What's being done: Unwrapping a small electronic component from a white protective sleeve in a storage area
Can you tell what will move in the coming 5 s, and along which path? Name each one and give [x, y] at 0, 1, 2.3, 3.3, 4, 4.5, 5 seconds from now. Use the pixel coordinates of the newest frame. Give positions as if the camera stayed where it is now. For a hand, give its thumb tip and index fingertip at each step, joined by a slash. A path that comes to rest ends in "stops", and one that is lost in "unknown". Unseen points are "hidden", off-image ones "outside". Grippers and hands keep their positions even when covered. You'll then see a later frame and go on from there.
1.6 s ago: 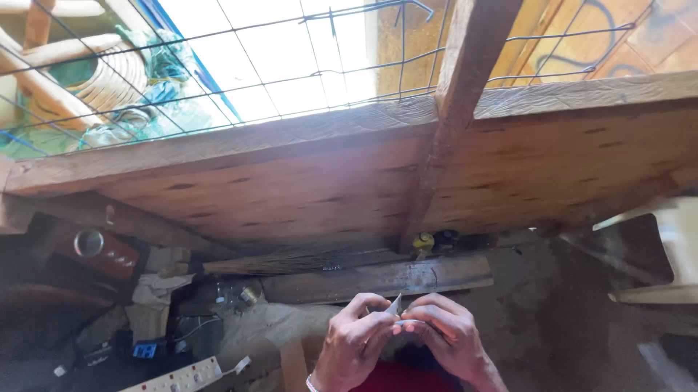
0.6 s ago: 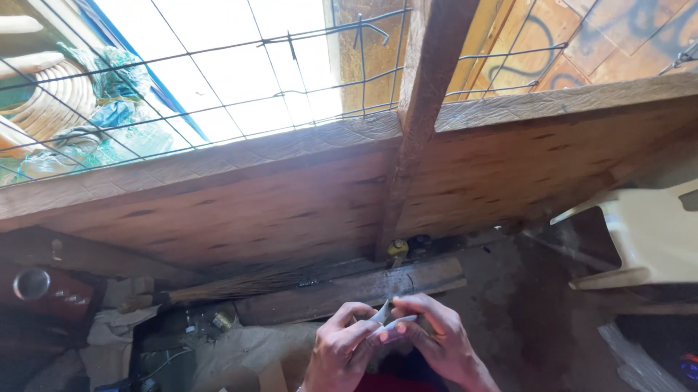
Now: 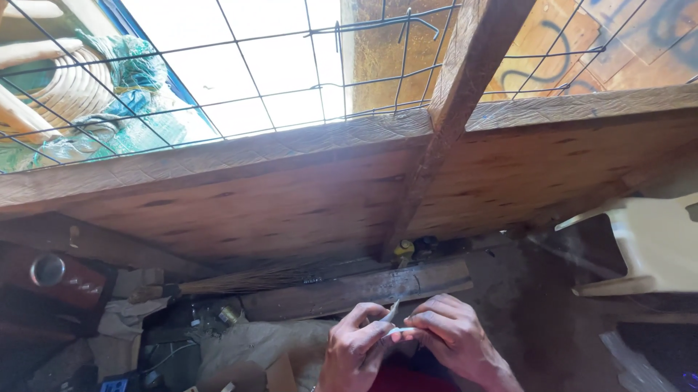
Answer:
white protective sleeve: [392, 318] [368, 319] [367, 308] [373, 303] [369, 298] [370, 302] [375, 306]
flat component in translucent pink pouch: [404, 331] [376, 333] [382, 315] [386, 314] [382, 309] [381, 311] [385, 315]
left hand: [398, 334]/[394, 332] [372, 333]/[374, 318] [351, 305]/[351, 305] [354, 299]/[356, 302] [349, 291]/[351, 296] [355, 298]/[358, 298] [362, 303]/[362, 305]
right hand: [406, 332]/[410, 328] [377, 338]/[388, 335] [389, 323]/[389, 315] [393, 323]/[393, 317] [391, 319]/[390, 310] [387, 321]/[392, 313] [392, 325]/[395, 316]

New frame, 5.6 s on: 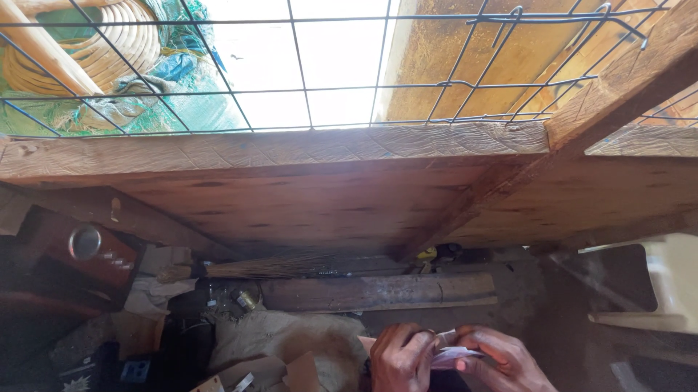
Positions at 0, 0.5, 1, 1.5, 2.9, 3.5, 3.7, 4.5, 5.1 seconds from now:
white protective sleeve: [445, 341] [444, 339] [440, 333] [437, 339] [432, 372] [438, 380] [436, 379] stops
flat component in translucent pink pouch: [456, 354] [453, 353] [452, 362] [454, 373] outside outside outside outside outside
left hand: [434, 338]/[434, 341] [434, 339]/[434, 339] [435, 343]/[433, 342] [440, 366]/[435, 334] outside/[427, 349] outside/[462, 358] outside/[463, 364] outside/[455, 347] outside/[452, 352]
right hand: [459, 366]/[453, 358] [456, 363]/[453, 354] [453, 371]/[456, 366] [454, 383]/[458, 376] outside outside outside outside outside

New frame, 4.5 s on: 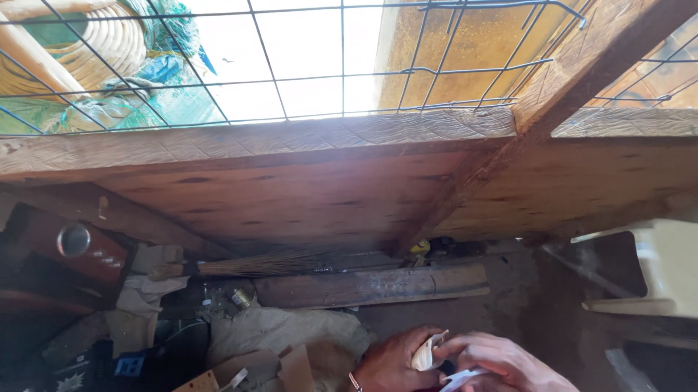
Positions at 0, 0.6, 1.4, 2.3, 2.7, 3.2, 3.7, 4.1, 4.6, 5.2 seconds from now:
white protective sleeve: [425, 354] [422, 358] [427, 357] [433, 361] [438, 366] [427, 374] [417, 389] outside outside [429, 391]
flat component in translucent pink pouch: [460, 379] [453, 381] [449, 379] [488, 349] [503, 324] [483, 345] [471, 348] [472, 345] [469, 345] [465, 341]
left hand: [441, 379]/[444, 332] [437, 381]/[441, 336] [453, 375]/[446, 335] [443, 390]/[448, 339] outside/[461, 352] outside/[460, 360] outside/[464, 354] [439, 387]/[464, 351] [442, 384]/[464, 353] [444, 368]/[466, 349]
right hand: [462, 387]/[457, 381] [448, 390]/[449, 385] [450, 385]/[447, 376] [517, 344]/[516, 358] [534, 332]/[529, 329] [511, 345]/[497, 337] [498, 340]/[490, 341] [503, 335]/[496, 335] [502, 333]/[503, 342] [489, 330]/[494, 337]

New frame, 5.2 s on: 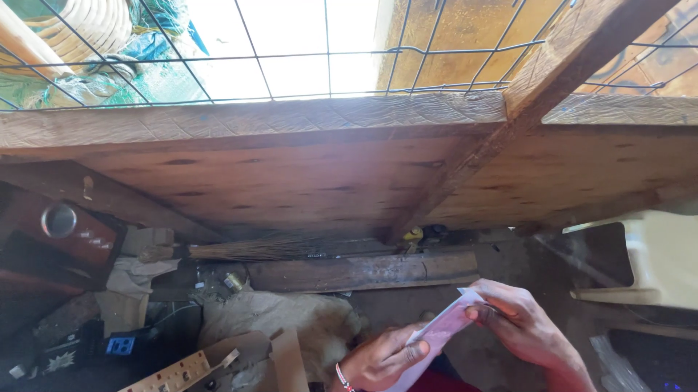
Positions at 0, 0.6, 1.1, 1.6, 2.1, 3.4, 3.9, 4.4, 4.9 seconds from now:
white protective sleeve: [410, 370] [415, 371] [403, 366] [412, 359] [398, 377] [409, 367] [418, 371] [412, 371] [406, 372]
flat component in translucent pink pouch: [447, 322] [444, 328] [429, 326] [434, 313] [435, 309] [443, 310] [432, 312] [426, 317] [434, 321]
left hand: [425, 348]/[449, 330] [417, 357]/[426, 359] [408, 346]/[408, 355] [412, 330]/[404, 346] [400, 307]/[437, 325] [416, 329]/[430, 333] [430, 339]/[439, 344] [423, 333]/[413, 347] [421, 345]/[431, 341]
right hand: [470, 312]/[476, 319] [465, 315]/[472, 321] [442, 321]/[450, 324] [434, 319]/[453, 320] [438, 310]/[441, 305] [449, 306]/[457, 314] [435, 302]/[455, 312] [427, 312]/[452, 318] [438, 319]/[453, 326]

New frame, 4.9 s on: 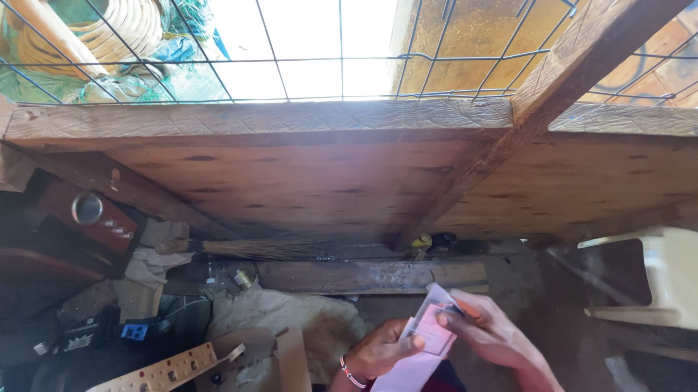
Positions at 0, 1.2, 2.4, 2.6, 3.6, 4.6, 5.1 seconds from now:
white protective sleeve: [406, 370] [400, 372] outside outside outside outside outside
flat component in translucent pink pouch: [435, 321] [419, 327] outside outside outside outside outside
left hand: [421, 343]/[432, 341] [414, 340]/[435, 323] outside/[533, 380] outside/[527, 386] outside outside outside
right hand: [439, 319]/[454, 327] [439, 310]/[435, 310] outside outside outside outside outside

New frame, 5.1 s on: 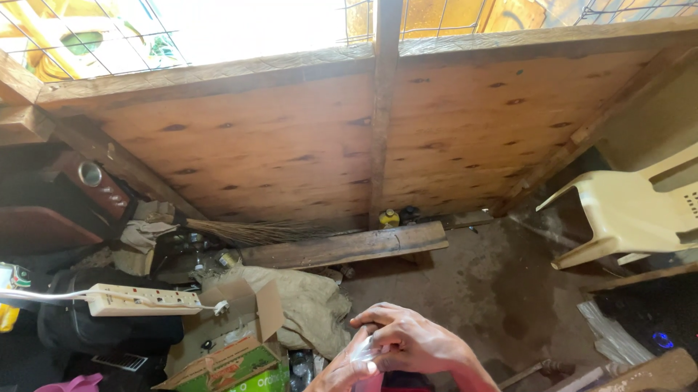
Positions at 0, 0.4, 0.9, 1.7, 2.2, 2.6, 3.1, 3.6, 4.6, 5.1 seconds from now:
white protective sleeve: [369, 383] hidden hidden [358, 368] [356, 369] [356, 362] [352, 364] stops
flat component in translucent pink pouch: [368, 351] [362, 355] [359, 347] [352, 342] [350, 342] [348, 338] [350, 344] [349, 345] [353, 343] [345, 344]
left hand: [376, 365]/[394, 334] [369, 372]/[389, 338] [366, 359]/[380, 352] [361, 355]/[358, 352] [360, 355]/[360, 348] [355, 357]/[353, 355] [344, 357]/[356, 346] [333, 353]/[336, 345] [337, 353]/[341, 347] [329, 350]/[332, 343]
right hand: [367, 361]/[370, 359] [368, 364]/[359, 364] [366, 359]/[359, 354] [356, 352]/[368, 352] [352, 353]/[366, 351] [354, 349]/[362, 347] [353, 353]/[365, 351] [351, 356]/[361, 359] [352, 362]/[343, 353] [353, 343]/[357, 347]

